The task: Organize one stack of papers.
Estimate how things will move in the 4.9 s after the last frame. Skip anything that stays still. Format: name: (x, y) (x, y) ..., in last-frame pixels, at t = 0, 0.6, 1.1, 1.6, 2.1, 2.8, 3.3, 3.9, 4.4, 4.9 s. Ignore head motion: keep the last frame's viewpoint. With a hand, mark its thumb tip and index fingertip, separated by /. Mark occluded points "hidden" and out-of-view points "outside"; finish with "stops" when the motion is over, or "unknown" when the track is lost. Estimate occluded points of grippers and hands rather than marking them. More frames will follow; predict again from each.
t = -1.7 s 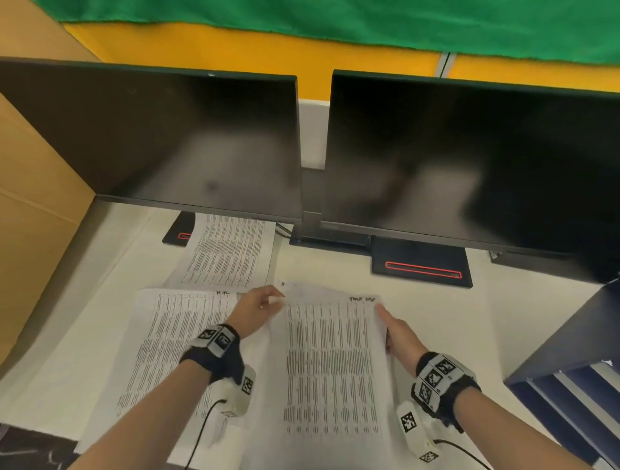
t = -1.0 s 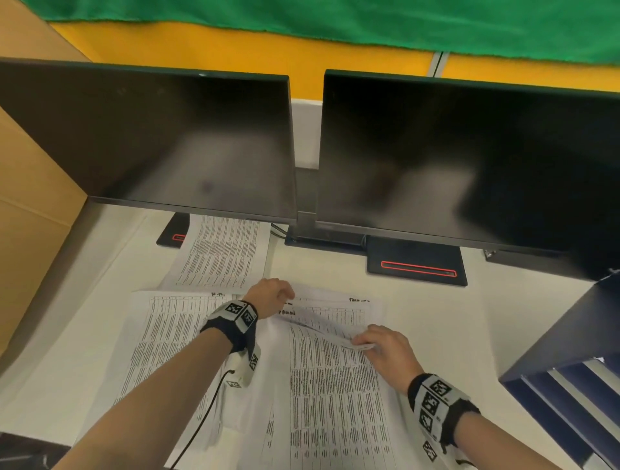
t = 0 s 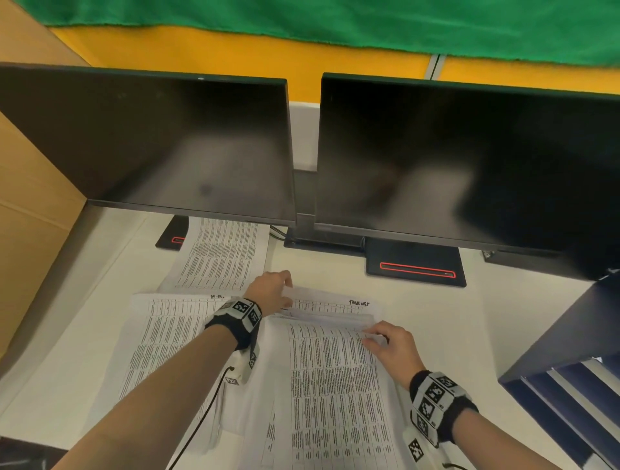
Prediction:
stack of printed papers marked Task List: (334, 388) (335, 385) (333, 383) (322, 379) (328, 392) (326, 398) (331, 388) (332, 387) (325, 385) (332, 394)
single printed sheet: hidden (333, 298) (276, 229) (317, 374) hidden hidden hidden hidden hidden hidden
single printed sheet: hidden hidden hidden hidden hidden hidden hidden hidden (322, 282) (271, 265)
left hand: (290, 299)/(289, 286) (294, 282)/(288, 282) (197, 165)/(213, 168) (283, 293)/(289, 299) (272, 281)/(283, 285) (287, 302)/(288, 291) (289, 307)/(294, 308) (291, 298)/(284, 296) (280, 245)/(281, 248) (200, 177)/(204, 182)
right hand: (364, 340)/(360, 334) (362, 332)/(363, 324) (366, 326)/(361, 325) (374, 307)/(357, 320) (362, 346)/(351, 341) (359, 367)/(347, 355) (364, 337)/(363, 332) (362, 333)/(362, 326) (365, 332)/(365, 324) (367, 322)/(363, 319)

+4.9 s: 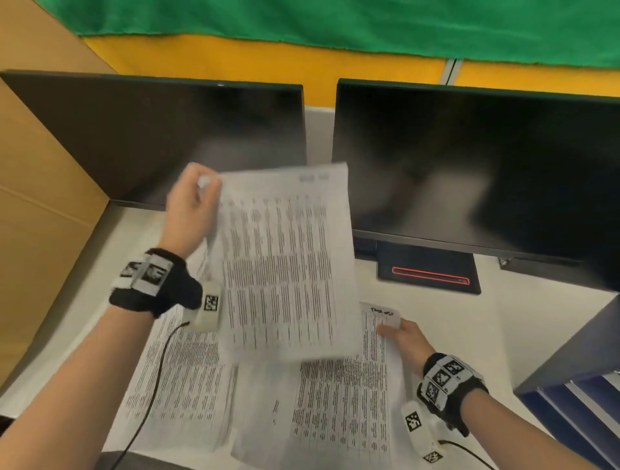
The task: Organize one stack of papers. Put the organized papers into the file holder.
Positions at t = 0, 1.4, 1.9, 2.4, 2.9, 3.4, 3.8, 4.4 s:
stack of printed papers marked Task List: (341, 397) (330, 394) (358, 364) (465, 254) (493, 291) (474, 295) (443, 373) (453, 362)
stack of printed papers marked Admin: hidden hidden (346, 378) (346, 378) (346, 378) (346, 378) (329, 387) (322, 388)
left hand: (217, 179)/(221, 185) (295, 294)/(295, 295) (297, 283)/(294, 285) (393, 225)/(385, 212) (426, 276)/(416, 256) (385, 255)/(391, 249) (302, 321)/(307, 299) (297, 302)/(307, 295)
right hand: (378, 326)/(373, 323) (374, 345)/(367, 341) (409, 314)/(405, 305) (550, 240)/(544, 230) (502, 301)/(520, 291) (536, 285)/(529, 282) (486, 356)/(509, 346) (360, 330)/(363, 325)

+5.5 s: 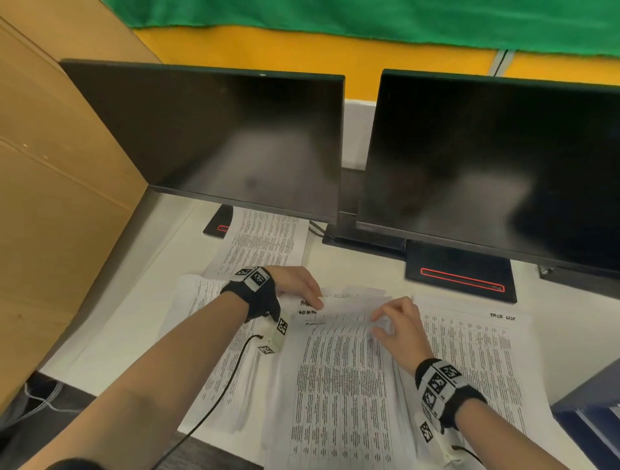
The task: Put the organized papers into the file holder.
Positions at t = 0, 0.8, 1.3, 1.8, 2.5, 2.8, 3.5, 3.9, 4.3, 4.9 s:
stack of printed papers marked Admin: (339, 383) (341, 384) (342, 378) (352, 296) (357, 249) (352, 240) (353, 242) (372, 256) (376, 256) (373, 251)
left hand: (322, 310)/(321, 311) (312, 299)/(323, 303) (302, 323)/(312, 299) (309, 243)/(310, 229) (306, 221)/(302, 212) (309, 229)/(312, 219) (320, 266)/(318, 261) (342, 271)/(327, 262) (333, 188)/(332, 196) (348, 197)/(337, 183)
right hand: (373, 330)/(370, 323) (371, 321)/(368, 321) (389, 339)/(398, 305) (386, 295)/(382, 279) (394, 244)/(398, 237) (383, 245)/(379, 227) (379, 284)/(388, 269) (385, 291)/(391, 280) (388, 297)/(394, 282) (390, 284)/(396, 270)

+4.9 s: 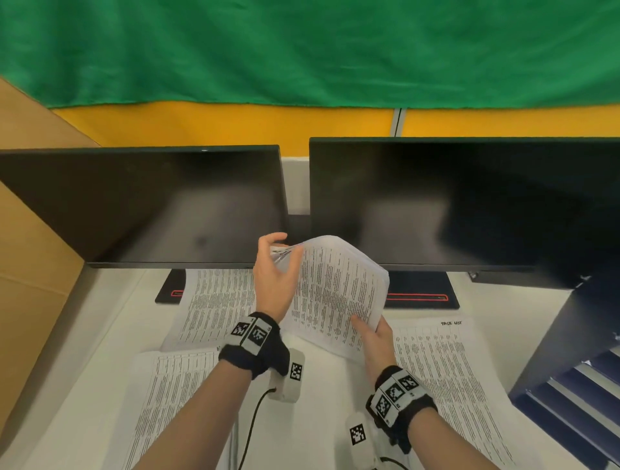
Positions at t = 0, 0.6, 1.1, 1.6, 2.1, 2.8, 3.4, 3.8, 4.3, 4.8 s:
stack of printed papers marked Task List: (446, 388) (446, 388) (446, 388) (446, 388) (446, 388) (446, 388) (457, 400) (451, 394) (484, 421) outside
stack of printed papers marked Admin: (331, 296) (340, 306) (453, 393) outside outside outside hidden hidden hidden hidden
left hand: (300, 245)/(288, 235) (302, 259)/(287, 237) (403, 360)/(408, 348) (502, 467)/(506, 454) outside/(535, 468) (547, 443)/(550, 436) (427, 358)/(424, 352) (397, 360)/(364, 353) (420, 375)/(425, 364) (590, 430)/(606, 442)
right hand: (352, 317)/(355, 302) (373, 318)/(367, 310) (496, 428)/(495, 419) outside outside outside (601, 464)/(596, 451) (506, 430)/(521, 429) outside/(527, 457) outside

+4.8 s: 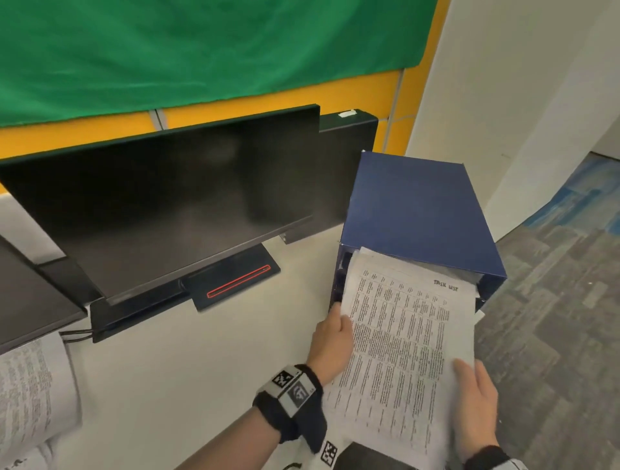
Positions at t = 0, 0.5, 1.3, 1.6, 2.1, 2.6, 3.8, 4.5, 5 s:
stack of printed papers marked Task List: (399, 354) (410, 309) hidden hidden hidden hidden hidden hidden hidden
stack of printed I.T. papers: (32, 392) (32, 392) (32, 392) (32, 392) outside (84, 367) (390, 349) (381, 310) (381, 309)
left hand: (346, 311)/(358, 313) (353, 272)/(365, 276) (294, 269)/(306, 286) (219, 321)/(229, 325) (69, 421)/(43, 409) (143, 424)/(150, 388) (355, 375)/(365, 360) (337, 304)/(336, 307) (272, 345)/(278, 350)
right hand: (456, 360)/(444, 364) (461, 354)/(421, 338) (423, 249)/(407, 248) (379, 258)/(372, 264) (178, 386)/(164, 391) (164, 326)/(158, 352) (429, 366)/(423, 359) (396, 313)/(390, 311) (381, 323)/(377, 331)

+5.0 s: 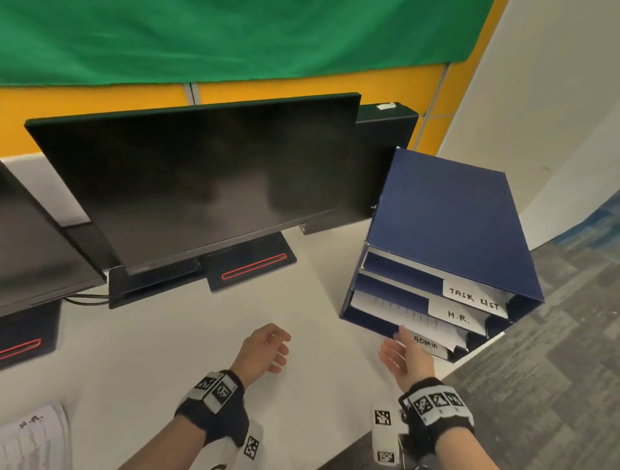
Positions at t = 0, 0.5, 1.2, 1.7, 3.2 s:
stack of printed papers marked H.R.: (34, 443) (34, 443) outside outside (435, 347)
left hand: (282, 336)/(288, 342) (218, 348)/(225, 352) (64, 468)/(24, 443) (125, 422)/(121, 377) (372, 302)/(374, 290)
right hand: (396, 330)/(390, 336) (401, 316)/(396, 307) (193, 386)/(170, 393) (162, 379)/(163, 388) (480, 373)/(441, 372)

